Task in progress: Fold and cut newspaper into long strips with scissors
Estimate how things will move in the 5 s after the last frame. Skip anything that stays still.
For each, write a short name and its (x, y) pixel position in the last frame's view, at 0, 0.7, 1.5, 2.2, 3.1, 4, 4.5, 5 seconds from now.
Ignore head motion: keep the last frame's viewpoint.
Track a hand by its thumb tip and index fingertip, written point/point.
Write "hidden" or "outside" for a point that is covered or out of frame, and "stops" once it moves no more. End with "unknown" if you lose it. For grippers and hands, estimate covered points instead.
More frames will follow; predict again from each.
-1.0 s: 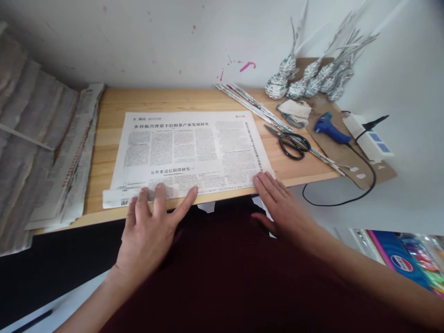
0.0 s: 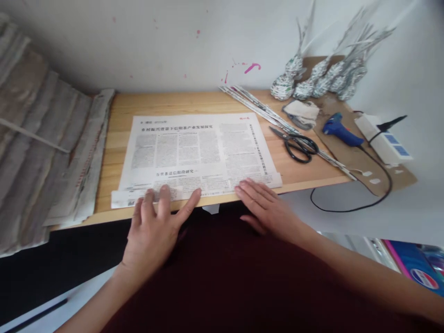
newspaper sheet: (196, 155) (206, 157) (203, 156) (207, 154) (208, 154) (198, 152) stops
left hand: (179, 217)/(198, 193) (177, 214)/(189, 191) (120, 226)/(112, 201) (165, 215)/(171, 191) (197, 210)/(204, 187) (189, 211)/(198, 189) (197, 220)/(211, 204) unknown
right hand: (244, 214)/(236, 187) (218, 209)/(202, 188) (218, 208)/(203, 189) (218, 207)/(204, 187) (218, 208)/(204, 186) (226, 207)/(216, 185) (267, 194)/(265, 174) unknown

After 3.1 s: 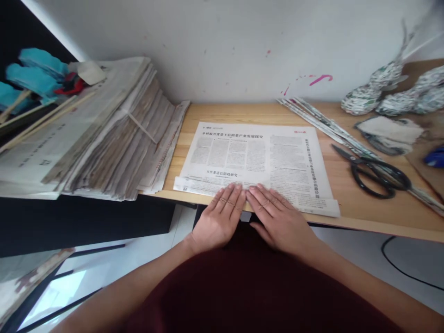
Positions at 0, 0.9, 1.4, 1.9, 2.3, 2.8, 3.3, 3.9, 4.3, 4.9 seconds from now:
newspaper sheet: (255, 163) (246, 159) (248, 160) (247, 158) (246, 157) (241, 155) (242, 156) (247, 160) (249, 161) (245, 161)
black-handled scissors: (370, 171) (370, 171) (370, 171) (370, 171) (370, 171) (370, 171) (370, 171) (370, 171) (370, 171) (366, 163)
left hand: (234, 213)/(245, 193) (226, 211)/(240, 193) (237, 221)/(251, 211) unknown
right hand: (254, 218)/(246, 192) (262, 219)/(256, 194) (314, 221)/(318, 197) unknown

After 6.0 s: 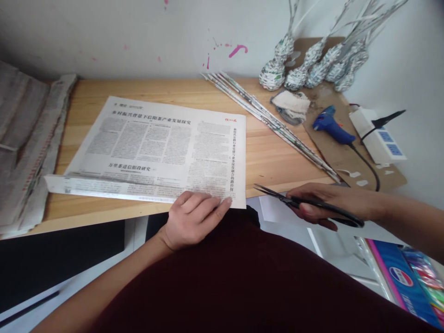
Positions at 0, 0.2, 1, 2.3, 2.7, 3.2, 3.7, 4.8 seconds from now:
newspaper sheet: (165, 152) (166, 151) (167, 149) (174, 159) (174, 160) (173, 160) (178, 159) (178, 162)
black-handled scissors: (305, 203) (298, 202) (279, 193) (271, 225) (268, 226) (269, 227) (270, 227) (257, 225)
left hand: (216, 205)/(230, 203) (215, 206)/(231, 203) (215, 206)/(229, 204) (220, 219)/(215, 208) (219, 221)/(215, 211) stops
right hand: (294, 212)/(310, 218) (286, 206)/(298, 219) (268, 198)/(284, 213) (262, 238)/(276, 234) (259, 244)/(277, 234) (260, 244)/(277, 233) (263, 246)/(277, 234) (244, 242)/(259, 233)

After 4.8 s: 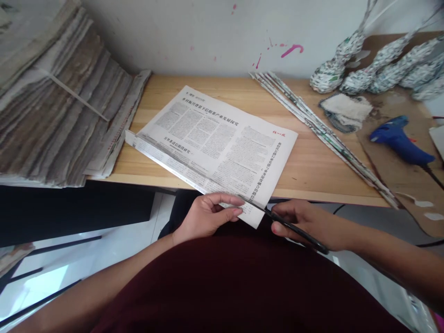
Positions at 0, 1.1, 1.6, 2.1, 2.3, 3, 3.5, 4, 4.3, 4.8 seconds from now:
black-handled scissors: (283, 223) (280, 217) (285, 217) (274, 210) (267, 206) (264, 209) (256, 201) (251, 199) (263, 199) (252, 192)
left hand: (243, 211)/(241, 203) (222, 197)/(226, 189) (225, 193)/(224, 179) (227, 195)/(224, 175) (226, 194)/(224, 174) (225, 193)/(221, 170) (225, 194)/(217, 160) (223, 191)/(214, 158) (206, 171)/(205, 154) (205, 173)/(203, 153)
right hand: (266, 235)/(281, 234) (270, 233)/(280, 233) (273, 231)/(279, 234) (256, 221)/(274, 228) (248, 216)/(265, 223) (247, 219)/(262, 225) (235, 210)/(256, 213) (234, 209)/(256, 211) (246, 213)/(266, 212) (231, 202)/(247, 206)

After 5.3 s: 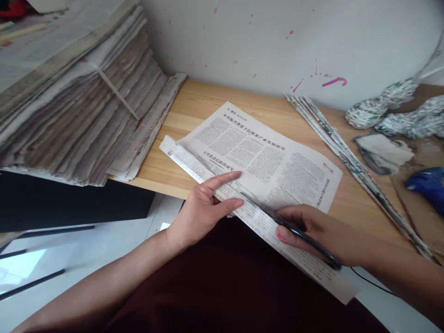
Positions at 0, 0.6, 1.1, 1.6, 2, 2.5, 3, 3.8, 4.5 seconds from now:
newspaper sheet: (258, 171) (256, 167) (258, 165) (258, 165) (260, 165) (261, 163) (264, 166) (260, 157) (258, 155)
black-handled scissors: (288, 227) (280, 219) (287, 218) (278, 213) (270, 208) (271, 209) (270, 207) (259, 192) (251, 189)
left hand: (245, 202)/(239, 173) (245, 201)/(236, 168) (233, 190)/(228, 165) (235, 191)/(230, 163) (239, 195)/(232, 161) (228, 188)/(224, 159) (227, 188)/(222, 158) (227, 180)/(219, 146) (212, 174)/(207, 144)
right hand: (267, 239)/(279, 241) (261, 228)/(271, 236) (266, 230)/(278, 233) (259, 225)/(273, 228) (253, 222)/(267, 226) (256, 224)/(272, 223) (251, 218)/(265, 222) (242, 204)/(259, 206) (234, 201)/(247, 204)

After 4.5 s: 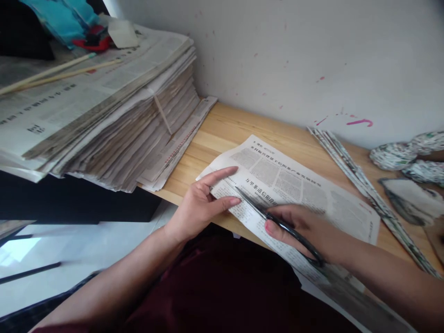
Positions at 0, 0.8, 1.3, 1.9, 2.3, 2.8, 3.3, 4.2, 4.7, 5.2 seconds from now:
newspaper sheet: (290, 191) (280, 185) (278, 184) (271, 177) (266, 172) (263, 166) (266, 160) (330, 206) stops
black-handled scissors: (276, 222) (264, 214) (261, 215) (252, 203) (244, 198) (236, 188) (232, 185) (334, 219) (349, 202) (320, 219)
long newspaper strip: hidden hidden hidden hidden hidden hidden (255, 220) (270, 265) (295, 275) (266, 257)
left hand: (241, 201)/(237, 169) (238, 202)/(229, 161) (228, 191)/(225, 166) (227, 189)/(216, 154) (223, 188)/(209, 155) (220, 184)/(208, 156) (217, 181)/(206, 155) (246, 226)/(230, 185) (281, 230)/(260, 185) (248, 215)/(230, 179)
right hand: (260, 232)/(269, 236) (245, 221)/(256, 227) (246, 224)/(260, 227) (234, 212)/(249, 216) (227, 209)/(245, 211) (216, 196)/(238, 200) (214, 191)/(233, 195) (339, 230)/(343, 232) (343, 213)/(348, 212) (328, 234)/(335, 236)

